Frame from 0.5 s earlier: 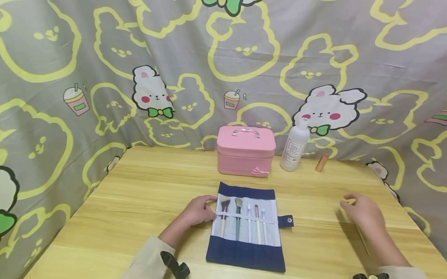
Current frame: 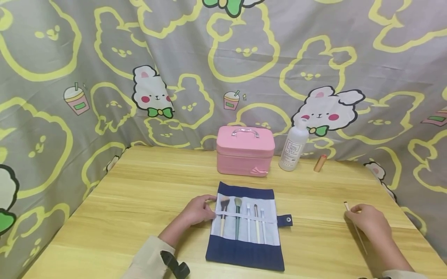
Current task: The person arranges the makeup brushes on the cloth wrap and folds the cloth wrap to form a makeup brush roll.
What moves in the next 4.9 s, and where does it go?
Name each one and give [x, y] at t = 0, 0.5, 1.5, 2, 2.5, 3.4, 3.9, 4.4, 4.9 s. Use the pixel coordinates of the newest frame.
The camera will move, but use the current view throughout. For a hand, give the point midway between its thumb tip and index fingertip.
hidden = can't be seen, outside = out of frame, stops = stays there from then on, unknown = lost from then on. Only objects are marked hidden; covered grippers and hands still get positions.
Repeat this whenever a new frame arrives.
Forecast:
thin white brush with small brown tip: [356, 228] [342, 227] [277, 188] [271, 204] [271, 216] [271, 222] [272, 226] [272, 226] [253, 198]
right hand: [352, 214] [340, 213] [280, 180] [272, 196] [271, 209] [272, 209] [273, 217] [274, 215] [289, 208]

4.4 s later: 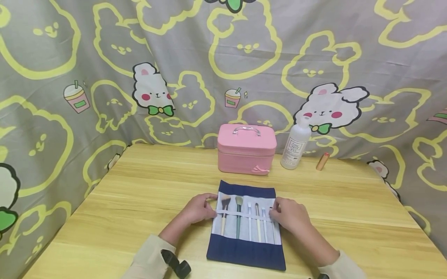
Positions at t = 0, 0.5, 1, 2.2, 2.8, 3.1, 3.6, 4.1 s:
navy cloth brush wrap: [246, 226] [246, 226] [246, 226] [256, 229] [252, 226] [251, 225] stops
thin white brush with small brown tip: [273, 226] [253, 196] stops
left hand: [216, 208] [216, 207] [217, 208] [226, 253] [241, 267] [241, 267] [234, 270] [216, 246]
right hand: [275, 214] [291, 208] [299, 210] [272, 196] [252, 187] [249, 185] [265, 198] [282, 255]

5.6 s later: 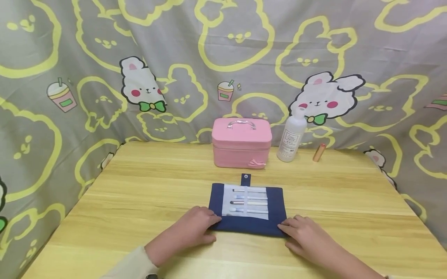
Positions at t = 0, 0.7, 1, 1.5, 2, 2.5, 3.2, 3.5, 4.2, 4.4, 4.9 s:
navy cloth brush wrap: [247, 210] [248, 202] [247, 202] [247, 200] [247, 194] [247, 194] [247, 197] stops
left hand: [218, 229] [215, 202] [216, 207] [218, 210] [218, 197] [224, 196] [228, 204] stops
right hand: [283, 236] [281, 209] [282, 209] [281, 215] [282, 203] [281, 200] [244, 179] [243, 193] [245, 207] stops

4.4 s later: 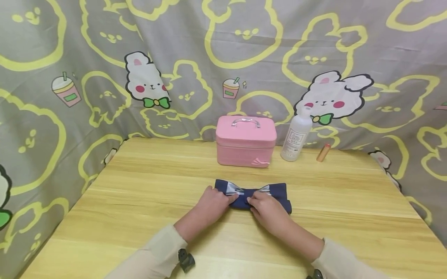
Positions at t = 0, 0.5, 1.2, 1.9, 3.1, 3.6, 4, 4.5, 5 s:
left hand: [234, 201] [233, 201] [234, 204] [236, 196] [220, 194] [220, 200] [223, 206] [229, 203] [232, 204]
right hand: [249, 206] [251, 209] [253, 208] [271, 196] [281, 197] [282, 205] [279, 213] [274, 208] [272, 211]

